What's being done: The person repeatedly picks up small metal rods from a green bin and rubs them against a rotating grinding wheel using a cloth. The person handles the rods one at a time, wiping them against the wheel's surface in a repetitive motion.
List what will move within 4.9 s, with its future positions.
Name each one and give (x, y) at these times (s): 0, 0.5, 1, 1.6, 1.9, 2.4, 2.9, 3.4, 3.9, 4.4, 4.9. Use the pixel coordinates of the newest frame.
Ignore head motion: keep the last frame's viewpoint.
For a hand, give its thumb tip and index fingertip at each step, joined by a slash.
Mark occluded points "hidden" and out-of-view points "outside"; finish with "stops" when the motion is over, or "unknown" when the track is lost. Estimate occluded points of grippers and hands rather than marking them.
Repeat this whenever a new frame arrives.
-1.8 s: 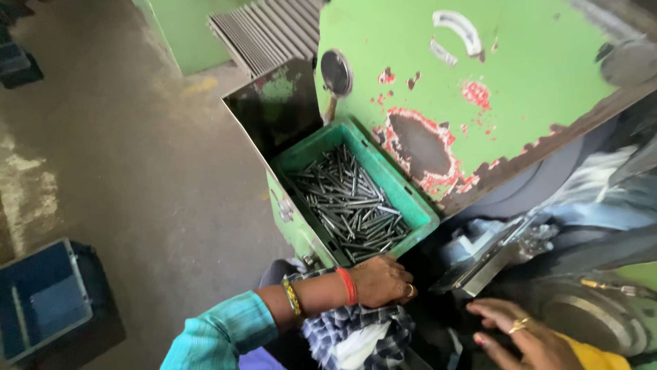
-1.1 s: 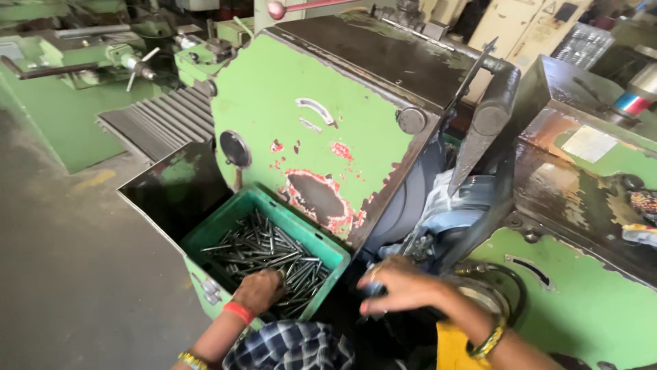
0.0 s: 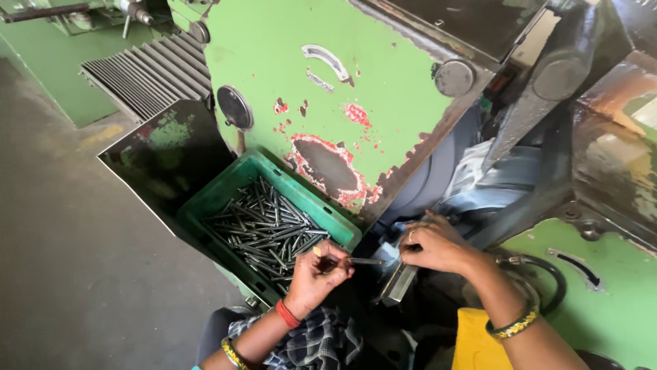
left hand: (346, 267)/(343, 260) (354, 254)/(354, 250) (386, 284)/(391, 274) (344, 250)/(352, 234) (295, 224)/(298, 220) (345, 211)/(346, 204) (379, 263)/(392, 254) (370, 267)/(382, 260) (319, 221)/(320, 212) (315, 225)/(316, 218) (303, 210)/(306, 205)
right hand: (404, 259)/(401, 250) (408, 251)/(402, 246) (409, 236)/(403, 234) (394, 265)/(394, 251) (384, 259)/(393, 250) (387, 249)/(389, 246) (397, 242)/(390, 242) (391, 254)/(387, 245) (377, 261)/(385, 249) (370, 253)/(379, 245) (377, 244)/(382, 239)

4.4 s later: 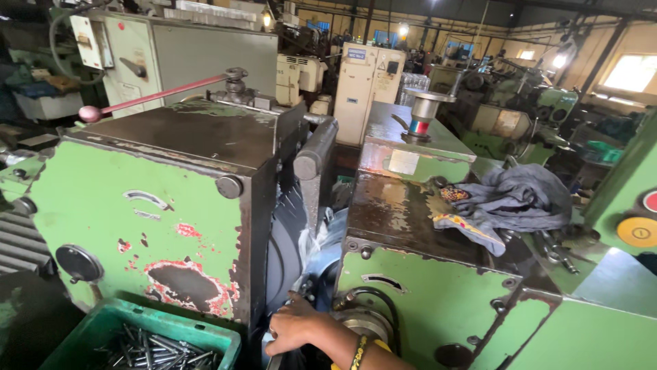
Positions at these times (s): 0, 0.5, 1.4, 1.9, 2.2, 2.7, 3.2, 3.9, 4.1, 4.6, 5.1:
left hand: (215, 353)/(215, 345) (193, 341)/(196, 334) outside outside/(287, 364) (285, 359)/(289, 345) (198, 367)/(201, 358) (205, 349)/(207, 329) outside/(272, 365) outside/(269, 363) outside/(294, 355) (217, 355)/(221, 351)
right hand: (274, 354)/(284, 341) (277, 341)/(283, 334) (293, 324)/(290, 331) (295, 337)/(290, 330) (297, 364)/(306, 338) (305, 344)/(304, 331) (301, 335)/(302, 332) (303, 323)/(298, 328) (303, 322)/(298, 326) outside/(289, 349) (297, 345)/(299, 333)

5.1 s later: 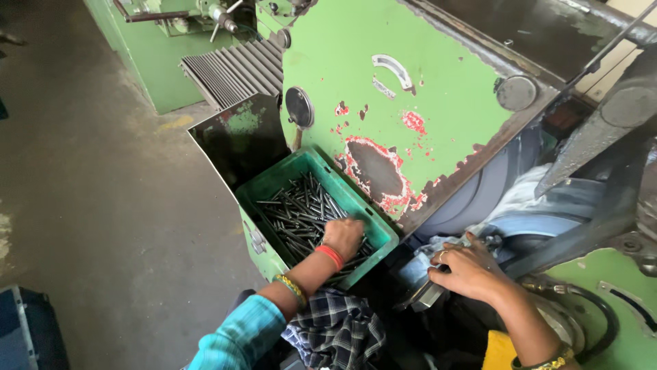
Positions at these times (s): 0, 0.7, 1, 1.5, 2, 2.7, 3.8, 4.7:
small metal rod: hidden (385, 242) (417, 272) (423, 289) hidden hidden hidden hidden
left hand: (354, 233)/(358, 231) (383, 229)/(386, 231) (414, 276)/(426, 263) (423, 290)/(421, 286) (427, 291)/(435, 282) (329, 240)/(331, 243) (418, 269)/(423, 259) (414, 289)/(422, 262)
right hand: (432, 275)/(435, 265) (430, 267)/(430, 261) (438, 265)/(436, 262) (446, 259)/(440, 257) (440, 276)/(436, 251) (429, 278)/(430, 258) (438, 258)/(436, 253) (430, 265)/(434, 247)

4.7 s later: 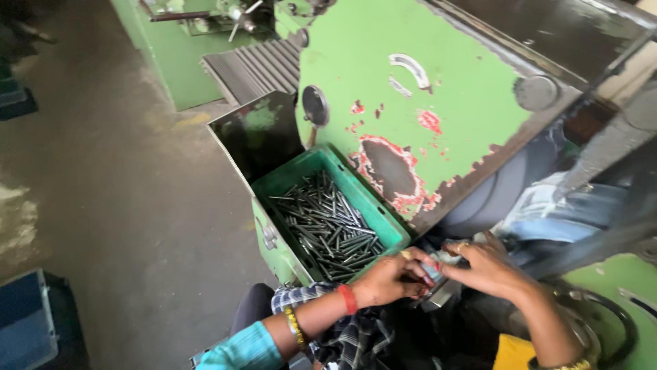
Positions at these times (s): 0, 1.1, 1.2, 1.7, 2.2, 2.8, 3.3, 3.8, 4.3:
small metal rod: hidden (379, 231) (400, 247) (433, 283) hidden hidden hidden hidden hidden
left hand: (424, 290)/(432, 263) (379, 231)/(376, 226) (398, 246)/(400, 238) (423, 293)/(428, 285) (422, 295)/(425, 283) (355, 235)/(358, 232) (343, 226)/(345, 211) (430, 278)/(436, 260) (421, 289)/(435, 275)
right hand: (441, 268)/(445, 250) (446, 268)/(445, 258) (448, 266)/(445, 259) (451, 257)/(447, 253) (445, 262)/(443, 249) (436, 278)/(440, 258) (440, 271)/(441, 262) (447, 263)/(444, 257) (451, 256)/(444, 252)

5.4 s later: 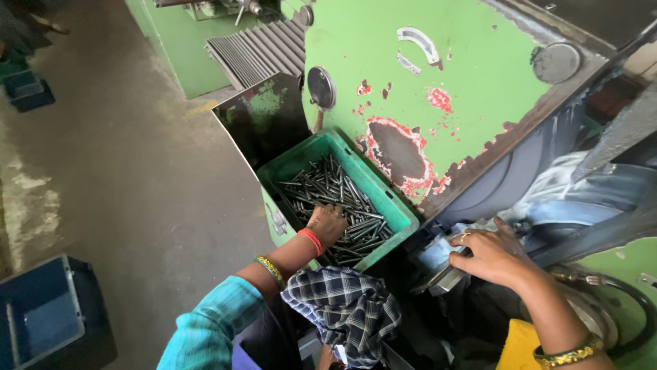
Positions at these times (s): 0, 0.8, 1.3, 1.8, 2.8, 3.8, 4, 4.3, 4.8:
left hand: (336, 228)/(335, 226) (432, 273)/(434, 265) (438, 279)/(448, 269) (412, 247)/(414, 234) (401, 236)/(402, 215) (432, 268)/(459, 258) (406, 242)/(415, 230) (371, 231)/(374, 228) (392, 224)/(387, 211)
right hand: (452, 258)/(455, 245) (462, 249)/(457, 242) (452, 266)/(448, 240) (458, 264)/(455, 246) (462, 252)/(457, 246) (455, 275)/(456, 255) (456, 267)/(458, 250) (459, 260)/(460, 246) (462, 253)/(458, 246)

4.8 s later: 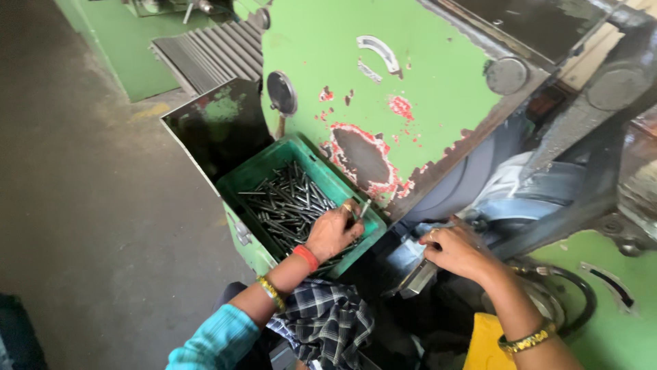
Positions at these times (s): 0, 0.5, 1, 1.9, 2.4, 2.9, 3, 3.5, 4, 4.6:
small metal rod: (360, 215) (412, 270) hidden hidden hidden hidden hidden hidden hidden hidden
small metal rod: hidden hidden hidden hidden (332, 222) (332, 209) (358, 229) (410, 256) (407, 264) (396, 253)
left hand: (359, 228)/(353, 215) (413, 279)/(418, 264) (404, 270)/(403, 253) (338, 238)/(334, 232) (335, 226)/(338, 217) (326, 217)/(332, 205) (343, 228)/(350, 215) (398, 269)/(404, 251) (407, 274)/(413, 257) (397, 253)/(401, 249)
right hand: (427, 251)/(422, 244) (431, 240)/(426, 237) (411, 276)/(412, 257) (422, 256)/(424, 245) (422, 252)/(422, 243) (422, 251)/(423, 244) (425, 250)/(422, 245) (426, 242)/(422, 237) stops

